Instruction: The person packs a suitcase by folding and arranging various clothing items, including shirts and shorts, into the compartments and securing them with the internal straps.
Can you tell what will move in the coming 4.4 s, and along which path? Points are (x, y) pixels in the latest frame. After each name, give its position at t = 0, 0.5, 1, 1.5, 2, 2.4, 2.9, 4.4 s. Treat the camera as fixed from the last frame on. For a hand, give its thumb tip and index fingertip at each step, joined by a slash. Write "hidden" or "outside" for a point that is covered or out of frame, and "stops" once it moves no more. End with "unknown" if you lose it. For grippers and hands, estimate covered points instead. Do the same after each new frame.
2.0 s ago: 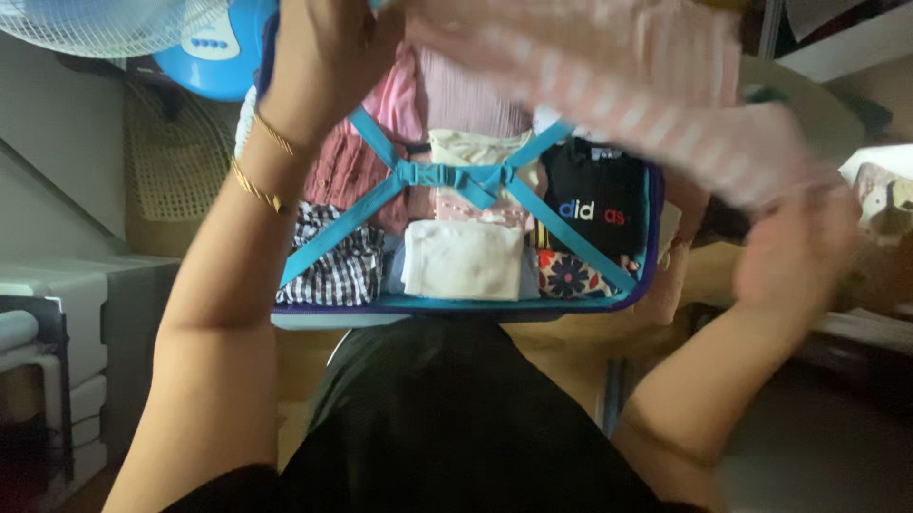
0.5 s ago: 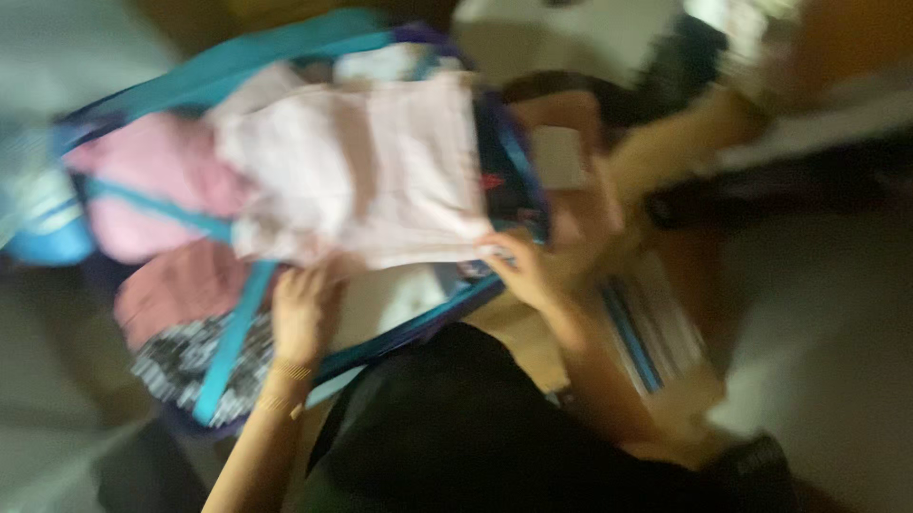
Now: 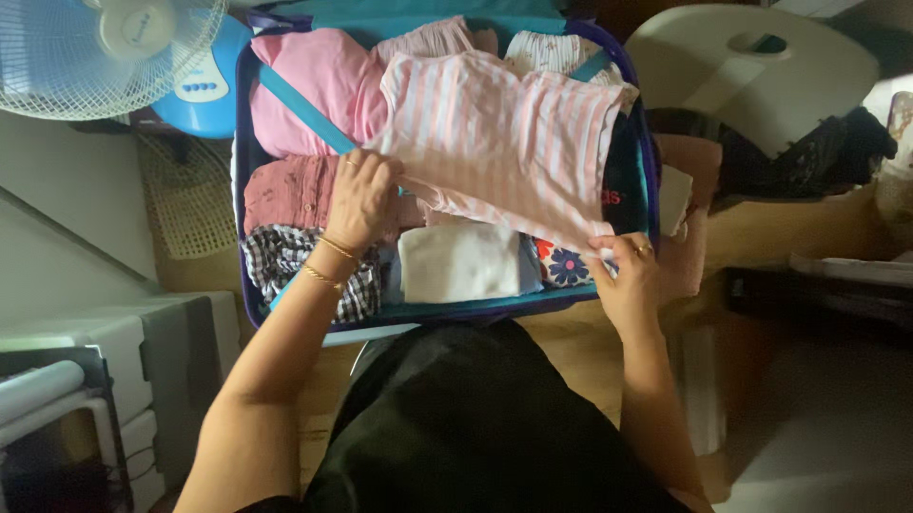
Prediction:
pink and white striped shirt: (499, 145) (485, 214) (483, 212) (478, 211) (489, 208) (456, 216) (438, 185) (475, 252)
left hand: (394, 182)/(399, 166) (399, 229)/(395, 211) (420, 159)/(398, 151) (408, 158)/(397, 135) (384, 175)/(384, 172) (398, 265)/(394, 244) (422, 218)/(423, 203) (446, 264)/(433, 230)
right hand: (587, 258)/(596, 244) (599, 230)/(601, 230) (593, 141)/(599, 147) (588, 148)/(595, 139) (600, 220)/(602, 217) (542, 218)/(550, 214) (474, 178)/(478, 170) (501, 241)/(526, 227)

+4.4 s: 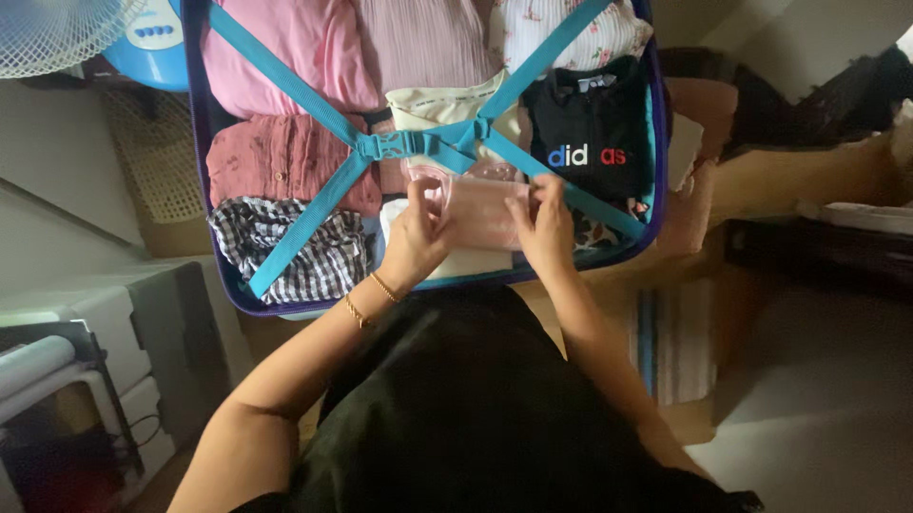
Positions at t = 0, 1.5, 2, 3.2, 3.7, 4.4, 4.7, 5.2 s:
pink and white striped shirt: (481, 211) (594, 218) (621, 191) (641, 185) (682, 141) (540, 273) stops
white pants with pink cuffs: (683, 150) (683, 150) (683, 150) (689, 119) (734, 106) (506, 118) (491, 129) (492, 167)
teal suitcase cross straps: (414, 144) (406, 138) (387, 137) (417, 102) stops
left hand: (449, 225)/(434, 186) (555, 246)/(593, 236) (547, 239)/(583, 228) (585, 217)/(617, 205) (596, 195)/(639, 203) (434, 86)/(482, 96) (445, 164)/(429, 141) (563, 87)/(533, 61)
right hand: (510, 196)/(538, 180) (610, 221)/(616, 214) (596, 224)/(592, 230) (685, 132)/(701, 123) (749, 129)/(761, 124) (512, 219)/(508, 196) (503, 202)/(519, 175) (556, 114)/(569, 107)

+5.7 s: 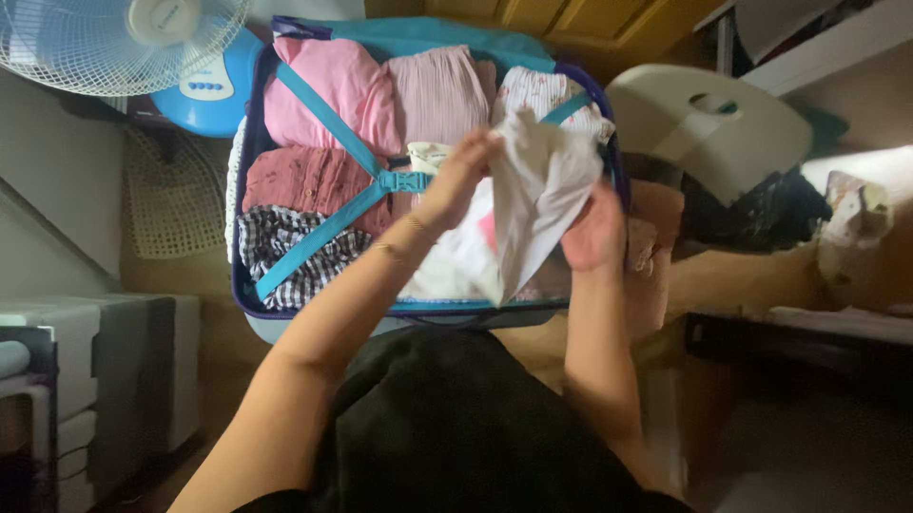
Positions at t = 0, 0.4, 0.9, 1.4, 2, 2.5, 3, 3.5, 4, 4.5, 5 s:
white pants with pink cuffs: (528, 200) (508, 160) (475, 213) (518, 71) (437, 175) (429, 169) (447, 94) (400, 187) (384, 179) (407, 199) (418, 187)
left hand: (496, 137)/(503, 144) (380, 99)/(385, 100) (406, 197)/(414, 208) outside/(299, 5) (430, 293)/(443, 249) (327, 145)/(302, 139) (231, 103)/(226, 79) (310, 280)/(301, 267) (307, 239)/(295, 226) (265, 221)/(245, 212) (299, 139)/(283, 145)
right hand: (590, 184)/(574, 163) (648, 136)/(671, 122) (593, 270)/(580, 245) (727, 124)/(716, 120) (454, 296)/(443, 284) (594, 160)/(595, 155) (711, 148)/(719, 129) (528, 128)/(521, 114) (466, 110)/(466, 93) (572, 184)/(573, 164) (541, 188)/(537, 176)

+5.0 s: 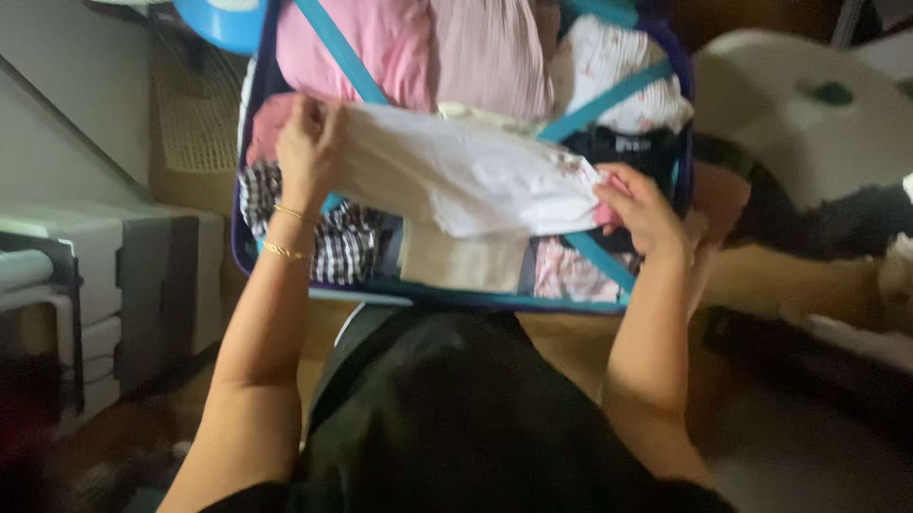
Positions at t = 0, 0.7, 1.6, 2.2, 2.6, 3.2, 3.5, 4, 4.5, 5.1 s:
white pants with pink cuffs: (464, 174) (460, 174) (642, 199) (615, 180) (615, 167) (554, 200) (554, 200) (582, 296) (586, 274) (592, 264)
teal suitcase cross straps: (549, 134) (549, 134) (549, 134) (549, 134) (549, 134) (549, 134) (549, 134) (470, 145) (485, 146) (480, 141)
left hand: (341, 109)/(324, 113) (519, 182)/(528, 128) (620, 178)/(611, 93) (576, 160)/(619, 86) (547, 179)/(569, 160) (525, 198)/(515, 186) (524, 202)/(507, 164) (558, 297)/(573, 278) (561, 256)/(570, 248) (574, 281)/(614, 280)
right hand: (600, 185)/(597, 171) (594, 198)/(602, 179) (681, 227)/(696, 183) (665, 185)/(716, 134) (647, 228)/(663, 222) (594, 171)/(604, 159) (561, 177)/(589, 156) (619, 247)/(617, 237) (631, 246)/(620, 240) (629, 246)/(627, 238)

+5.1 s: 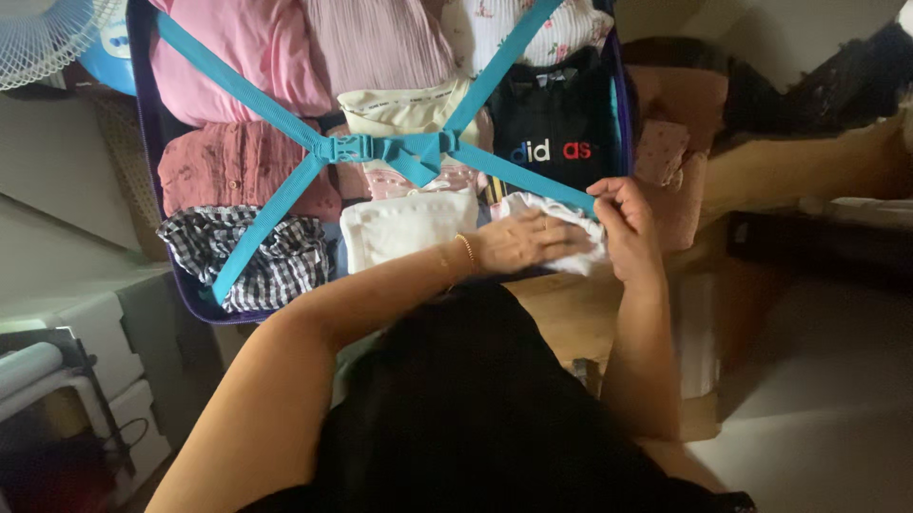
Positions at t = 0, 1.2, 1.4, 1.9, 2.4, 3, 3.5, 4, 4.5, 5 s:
white pants with pink cuffs: (559, 232) (594, 196) (592, 196) (590, 219) (587, 223) (573, 216) stops
light pink dotted garment: (662, 151) (662, 151) (662, 151) (662, 151) (662, 151) (662, 151) (711, 87) (704, 102) (668, 148) (375, 150)
dark rose small garment: hidden hidden hidden hidden hidden hidden (678, 90) (711, 91) (704, 42) (353, 107)
teal suitcase cross straps: (382, 147) (401, 129) (408, 134) stops
left hand: (549, 252)/(590, 242) (563, 245)/(574, 231) (544, 246)/(574, 233) (544, 266)/(573, 246) (524, 260)/(558, 239) (541, 223)/(555, 208) (530, 242)/(548, 221) (534, 225)/(549, 208) (508, 233)/(505, 222) (406, 185)/(390, 140)
right hand: (597, 201)/(593, 194) (590, 196)/(613, 190) (585, 188)/(608, 182) (568, 202)/(616, 198) (568, 219)/(615, 216) (712, 163)/(691, 176) (683, 136)/(709, 136) (688, 133)/(683, 133) (660, 160)/(661, 152) (427, 206)/(451, 136)

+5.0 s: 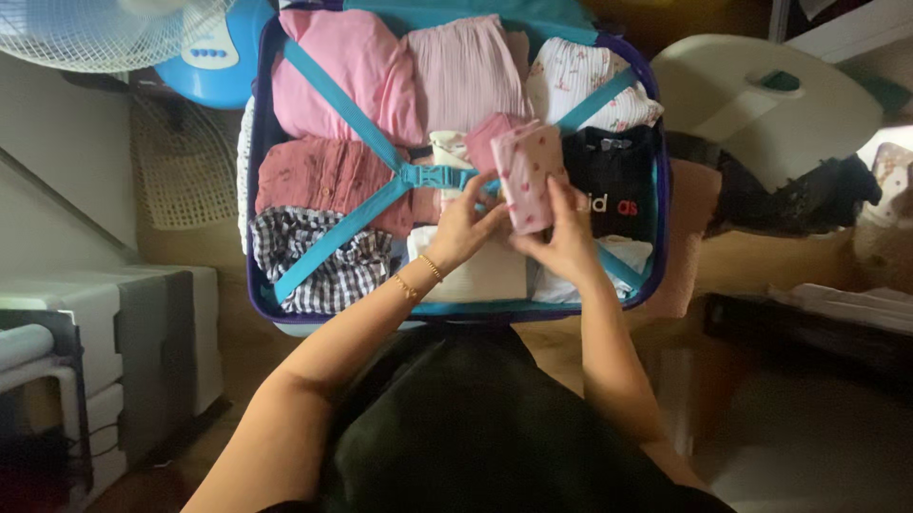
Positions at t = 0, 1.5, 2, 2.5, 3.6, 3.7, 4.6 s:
light pink dotted garment: (531, 177) (649, 149) stops
dark rose small garment: (492, 140) (539, 143) stops
small cream cloth bundle: hidden (517, 211) (399, 200) (436, 189) (451, 195) (441, 183) hidden
left hand: (506, 213)/(494, 173) (511, 215)/(514, 193) (379, 227)/(378, 210) (423, 226)/(424, 201) (400, 170)/(412, 160) (405, 152)/(409, 128) (417, 191)/(410, 150)
right hand: (521, 233)/(554, 178) (549, 208)/(558, 183) (462, 271)/(458, 245) (465, 215)/(472, 182) (436, 206)/(445, 179) (441, 194)/(444, 181) (429, 185)/(432, 180)

